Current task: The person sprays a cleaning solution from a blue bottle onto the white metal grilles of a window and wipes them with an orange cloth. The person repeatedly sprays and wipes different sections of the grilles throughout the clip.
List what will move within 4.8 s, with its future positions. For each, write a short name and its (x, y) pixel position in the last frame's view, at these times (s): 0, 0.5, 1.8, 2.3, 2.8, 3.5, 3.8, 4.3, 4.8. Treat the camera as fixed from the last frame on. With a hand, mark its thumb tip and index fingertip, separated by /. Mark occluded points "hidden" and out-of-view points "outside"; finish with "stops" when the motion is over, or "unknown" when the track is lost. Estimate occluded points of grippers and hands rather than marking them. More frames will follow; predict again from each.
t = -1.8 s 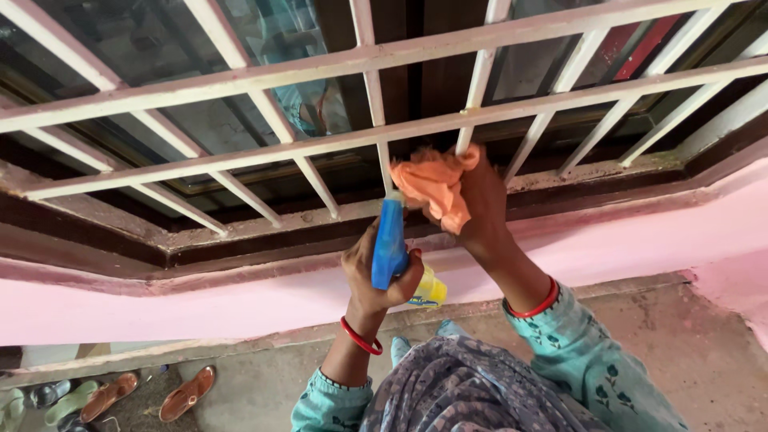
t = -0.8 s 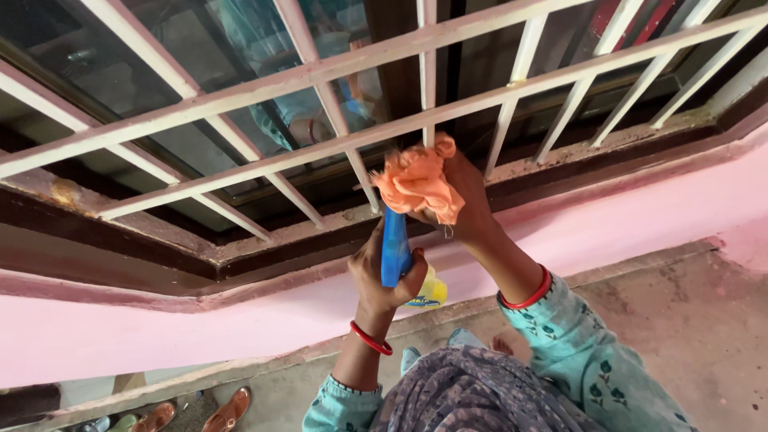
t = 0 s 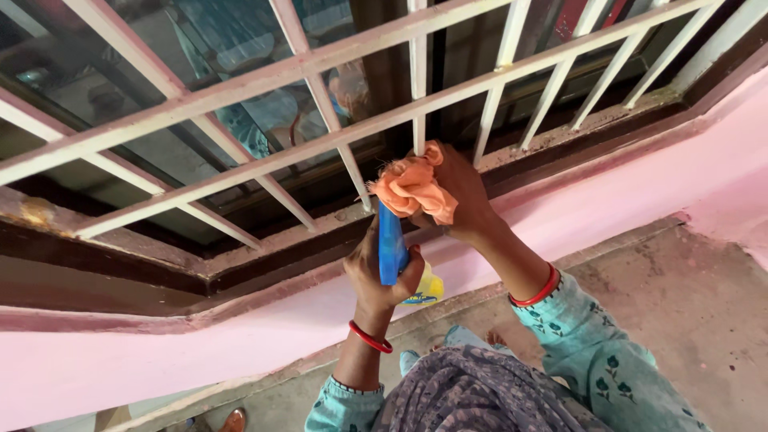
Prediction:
spray bottle with blue head and yellow body: (391, 252) (398, 265) (393, 261) (392, 265) (391, 264) (382, 266) (389, 268) (386, 264) (400, 258)
orange cloth: (414, 187) (409, 182) (408, 191) (405, 188) (424, 181) (396, 202) (416, 243) (408, 179) (430, 188)
left hand: (412, 248)/(382, 204) (415, 258)/(379, 215) (409, 253)/(369, 216) (412, 260)/(367, 219) (410, 260)/(367, 217) (401, 258)/(362, 220) (407, 262)/(369, 222) (406, 258)/(368, 220) (420, 256)/(390, 219)
right hand: (400, 181)/(406, 171) (402, 170)/(397, 179) (398, 185)/(407, 174) (387, 174)/(382, 174) (410, 196)/(416, 182) (379, 209)/(399, 189) (399, 236)/(401, 214) (407, 161)/(420, 171) (429, 191)/(428, 167)

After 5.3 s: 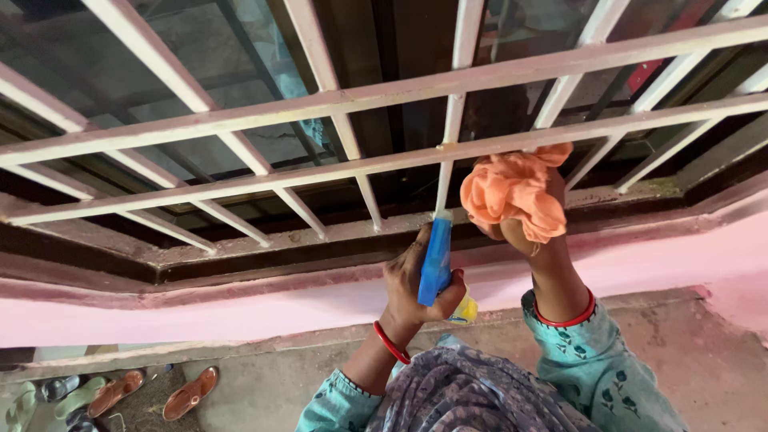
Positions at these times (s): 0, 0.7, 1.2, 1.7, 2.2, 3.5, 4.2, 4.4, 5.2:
spray bottle with blue head and yellow body: (436, 270) (436, 273) (431, 269) (427, 270) (397, 260) (421, 272) (435, 261) stops
orange cloth: (514, 192) (526, 189) (485, 204) (478, 190) (460, 237) (460, 194) (488, 180) (471, 184) (455, 192)
left hand: (455, 273)/(432, 223) (457, 275)/(437, 224) (452, 271)/(433, 224) (448, 273)/(428, 225) (420, 265)/(397, 216) (442, 272)/(415, 213) (452, 267)/(427, 210) (450, 267)/(426, 209) (446, 261)/(422, 206)
right hand: (500, 186)/(502, 216) (536, 180)/(518, 195) (452, 203)/(492, 212) (458, 177)/(473, 175) (444, 218)/(469, 195) (449, 183)/(458, 179) (504, 151)/(493, 158) (456, 178)/(472, 160) (437, 195)/(455, 167)

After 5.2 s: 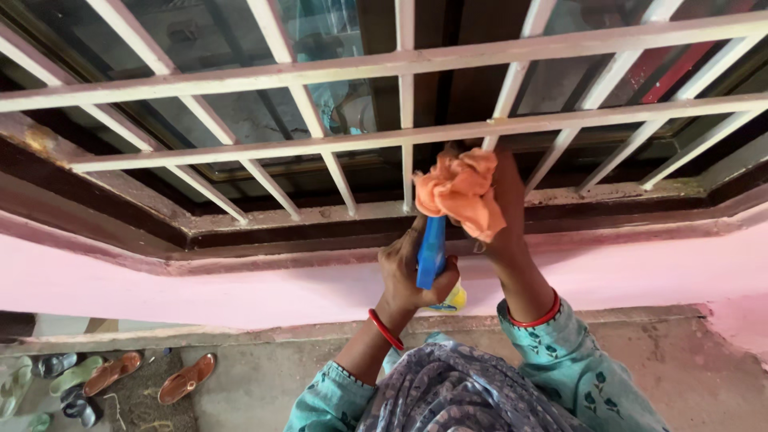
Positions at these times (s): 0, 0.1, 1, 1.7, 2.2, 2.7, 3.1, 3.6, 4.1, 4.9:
spray bottle with blue head and yellow body: (431, 258) (419, 258) (367, 262) (387, 255) (397, 251) (399, 254) (385, 255) (358, 243) (362, 256) (364, 249)
orange cloth: (461, 191) (442, 199) (440, 196) (424, 194) (446, 156) (460, 156) (441, 174) (397, 205) (394, 185) (387, 186)
left hand: (448, 259)/(427, 204) (438, 256)/(416, 203) (386, 258)/(357, 216) (409, 255)/(391, 200) (418, 258)/(400, 199) (420, 261)/(404, 201) (407, 257)/(392, 204) (391, 251)/(361, 197) (385, 258)/(360, 200) (386, 250)/(360, 195)
right hand: (443, 192)/(463, 166) (427, 199)/(453, 192) (405, 201)/(419, 165) (403, 196)/(437, 155) (418, 160)/(451, 122) (433, 162)/(453, 122) (417, 175)/(443, 149) (389, 200)/(417, 167) (366, 175)/(384, 165) (369, 187)/(392, 168)

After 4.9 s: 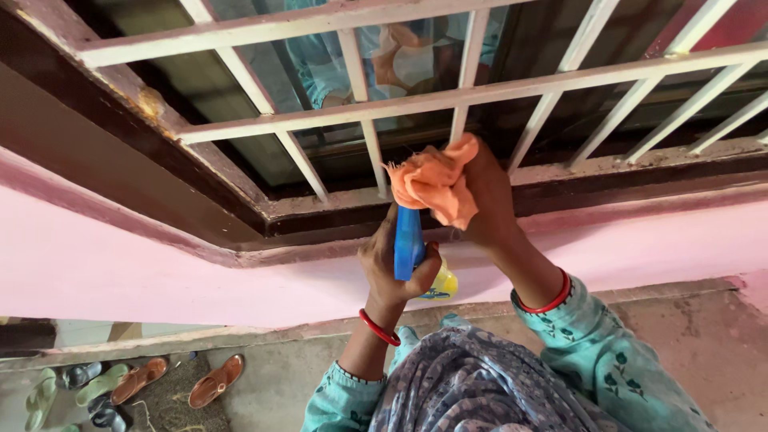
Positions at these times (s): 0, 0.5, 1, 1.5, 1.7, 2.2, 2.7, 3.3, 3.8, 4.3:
spray bottle with blue head and yellow body: (408, 247) (403, 240) (391, 243) (388, 240) (412, 241) (433, 234) (444, 233) (441, 239) (436, 236) (427, 236)
orange cloth: (433, 182) (429, 153) (419, 200) (531, 214) (507, 163) (470, 175) (485, 155) (486, 148) (474, 143) (448, 174)
left hand: (430, 247)/(401, 193) (425, 244)/(394, 193) (414, 247)/(387, 195) (412, 239)/(393, 203) (434, 241)/(412, 199) (452, 234)/(429, 184) (460, 240)/(434, 184) (461, 243)/(435, 189) (453, 241)/(427, 182) (446, 237)/(421, 181)
right hand: (415, 184)/(436, 163) (418, 155)/(433, 127) (415, 196)/(421, 156) (476, 218)/(489, 186) (474, 174)/(489, 137) (459, 180)/(470, 150) (474, 149)/(481, 131) (476, 136)/(499, 122) (458, 150)/(479, 131) (450, 179)/(470, 146)

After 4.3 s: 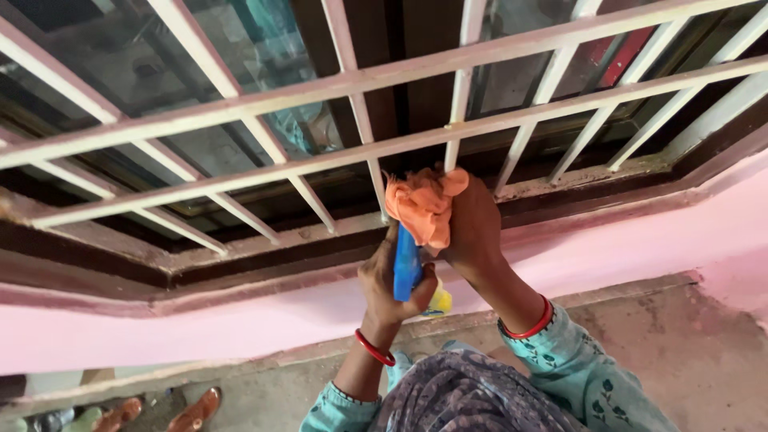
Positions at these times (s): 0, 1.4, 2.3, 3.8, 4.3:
spray bottle with blue head and yellow body: (407, 266) (433, 261) (419, 266) (460, 250) (452, 255)
orange cloth: (422, 206) (481, 158) (448, 174) (479, 186) (473, 190)
left hand: (426, 267)/(397, 213) (450, 261)/(419, 213) (439, 265)/(412, 214) (477, 249)/(446, 204) (468, 256)/(441, 207)
right hand: (424, 211)/(441, 179) (487, 126)/(479, 142) (430, 167)/(438, 182) (473, 204)/(486, 160) (453, 194)/(469, 177)

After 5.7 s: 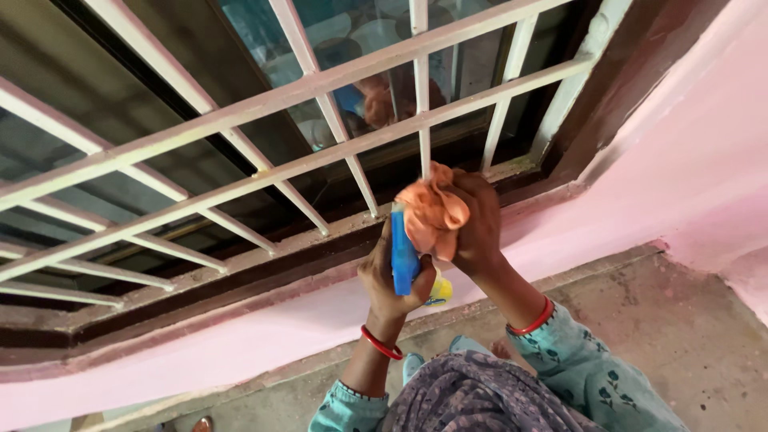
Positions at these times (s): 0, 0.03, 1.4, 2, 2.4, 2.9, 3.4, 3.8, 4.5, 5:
spray bottle with blue head and yellow body: (403, 262) (404, 263) (425, 266) (427, 263) (435, 261) (453, 242) (437, 239) (404, 256) (346, 268) (351, 259)
orange cloth: (432, 214) (439, 217) (455, 162) (452, 166) (464, 163) (492, 135) (454, 178) (428, 199) (413, 142) (408, 164)
left hand: (422, 259)/(390, 211) (421, 260)/(391, 211) (439, 262)/(406, 214) (442, 262)/(408, 214) (450, 259)/(416, 210) (469, 241)/(435, 201) (451, 240)/(412, 201) (421, 252)/(382, 209) (366, 263)/(329, 210) (367, 262)/(335, 206)
right hand: (426, 217)/(443, 187) (430, 217)/(448, 188) (446, 134)/(447, 129) (423, 171)/(448, 163) (441, 163)/(449, 151) (471, 137)/(506, 132) (449, 190)/(448, 159) (414, 205)/(434, 179) (378, 141)/(388, 121) (391, 173)/(397, 142)

